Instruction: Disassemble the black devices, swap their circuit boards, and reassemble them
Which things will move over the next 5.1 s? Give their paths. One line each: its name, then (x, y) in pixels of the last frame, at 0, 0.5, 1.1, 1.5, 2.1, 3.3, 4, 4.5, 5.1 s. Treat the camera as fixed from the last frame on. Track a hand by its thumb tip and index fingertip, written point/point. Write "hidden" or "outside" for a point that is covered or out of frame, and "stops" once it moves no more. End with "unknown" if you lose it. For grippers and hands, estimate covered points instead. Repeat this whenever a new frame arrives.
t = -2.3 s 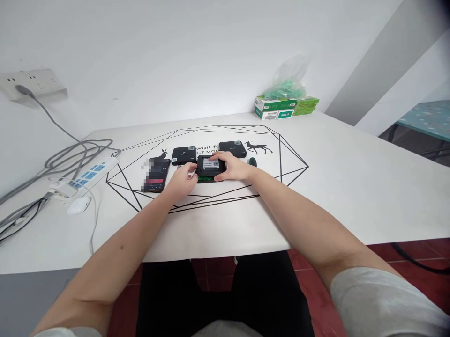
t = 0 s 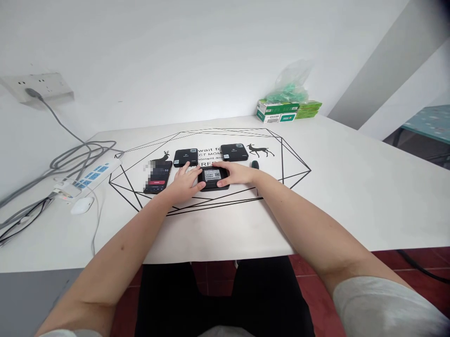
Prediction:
green and black screwdriver: (255, 166) (255, 166) (255, 166) (255, 166) (255, 166) (209, 166) (218, 158) (227, 157) (226, 159)
left hand: (204, 183)/(203, 172) (204, 184)/(203, 171) (205, 185)/(202, 169) (186, 159)/(191, 157) (187, 170)/(190, 171) (179, 173)/(183, 172) (192, 169)/(194, 166) (198, 171)/(201, 168) (200, 173)/(203, 170)
right hand: (216, 185)/(210, 165) (216, 187)/(210, 165) (216, 187)/(210, 164) (219, 187)/(217, 171) (221, 186)/(224, 177) (209, 169)/(209, 162) (220, 159)/(221, 155) (231, 154)/(235, 151) (229, 157)/(231, 153)

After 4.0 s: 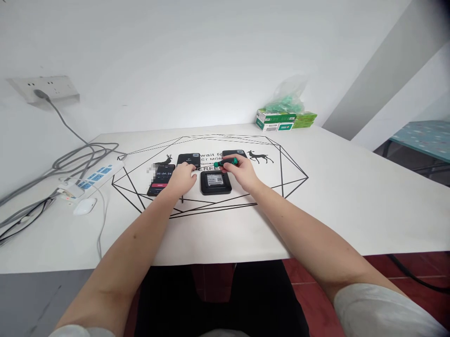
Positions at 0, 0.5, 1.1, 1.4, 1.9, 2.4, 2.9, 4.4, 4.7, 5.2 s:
green and black screwdriver: (222, 164) (230, 163) (228, 164) (228, 164) (230, 162) (211, 174) (230, 164) (232, 161) (216, 166) (209, 172)
left hand: (194, 173)/(195, 170) (200, 175)/(203, 173) (202, 178)/(204, 174) (202, 178)/(205, 175) (191, 178)/(201, 171) (186, 175)/(193, 173) (198, 171)/(202, 171) (198, 175)/(203, 174) (176, 168)/(184, 161) (178, 167)/(186, 163)
right hand: (222, 165)/(223, 160) (233, 160)/(236, 157) (231, 163)/(233, 159) (230, 163)/(233, 159) (232, 161)/(234, 158) (212, 176)/(213, 170) (231, 159)/(233, 156) (235, 156)/(237, 153) (218, 168)/(219, 162) (212, 175)/(210, 168)

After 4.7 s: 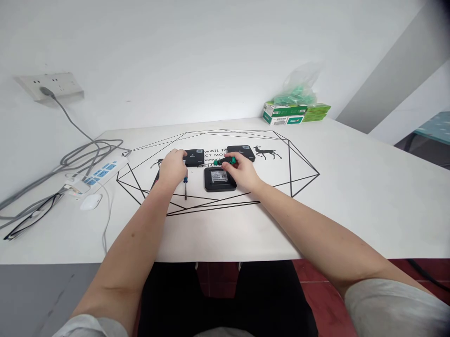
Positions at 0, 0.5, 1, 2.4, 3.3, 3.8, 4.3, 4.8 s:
black device base with green circuit board: (220, 189) (220, 189) (221, 188) (222, 189) (226, 193) stops
green and black screwdriver: (221, 162) (214, 168) (248, 149) (251, 154) (251, 150) (244, 152) (239, 155) (241, 154)
left hand: (180, 163)/(188, 157) (182, 163)/(190, 159) (211, 176)/(207, 166) (220, 194)/(218, 168) (222, 199)/(221, 168) (223, 200)/(222, 169) (221, 201)/(218, 166) (217, 204)/(214, 169)
right hand: (222, 164)/(224, 158) (217, 171)/(215, 164) (254, 148)/(255, 141) (256, 152)/(255, 145) (252, 146)/(261, 135) (244, 149)/(250, 137) (232, 157)/(236, 142) (240, 147)/(244, 141)

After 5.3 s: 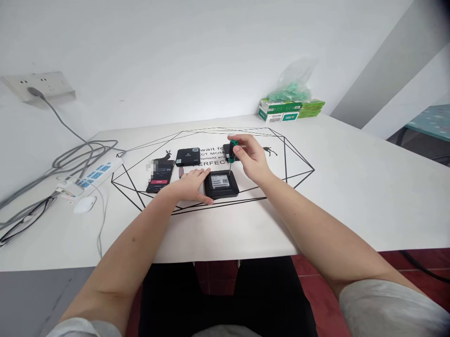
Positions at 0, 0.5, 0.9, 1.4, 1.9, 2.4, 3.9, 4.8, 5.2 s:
right hand: (235, 147)/(230, 140) (237, 145)/(228, 137) (229, 149)/(237, 142) (233, 147)/(231, 141) (235, 144)/(232, 141) (233, 146)/(232, 141) (232, 147)/(233, 142) (224, 155)/(231, 142) (221, 160)/(227, 143)

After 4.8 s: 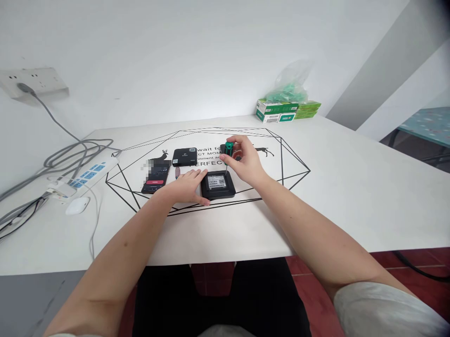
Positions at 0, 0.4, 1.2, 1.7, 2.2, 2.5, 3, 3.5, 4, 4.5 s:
green and black screwdriver: (229, 154) (221, 160) (218, 162) (214, 168) stops
left hand: (211, 204)/(207, 170) (216, 205)/(211, 171) (217, 206)/(215, 171) (217, 205)/(213, 176) (217, 204)/(216, 171) (217, 204)/(210, 174) stops
right hand: (221, 156)/(227, 143) (217, 161)/(223, 144) (211, 168)/(215, 152) (218, 164)/(213, 158) (212, 169)/(214, 157) (217, 165)/(210, 157) (217, 162)/(216, 156) stops

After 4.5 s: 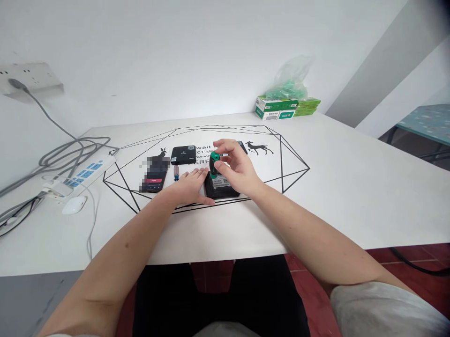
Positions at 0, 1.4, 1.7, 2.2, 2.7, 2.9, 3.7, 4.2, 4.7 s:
black device base with green circuit board: (223, 196) (224, 196) (224, 196) (224, 195) (223, 195) (223, 195) (227, 204) stops
green and black screwdriver: (214, 166) (216, 166) (216, 166) (214, 167) (212, 167) (212, 164) (218, 158) stops
left hand: (216, 203)/(209, 171) (217, 203)/(210, 170) (217, 203)/(211, 170) (217, 203)/(208, 172) (217, 202)/(212, 173) (217, 202)/(213, 170) (217, 215)/(212, 185) (214, 214)/(213, 182) (215, 215)/(214, 174)
right hand: (215, 163)/(216, 155) (213, 164)/(216, 155) (212, 165)/(215, 157) (216, 162)/(208, 156) (210, 170)/(203, 155) (210, 168)/(205, 150) (215, 159)/(216, 141) stops

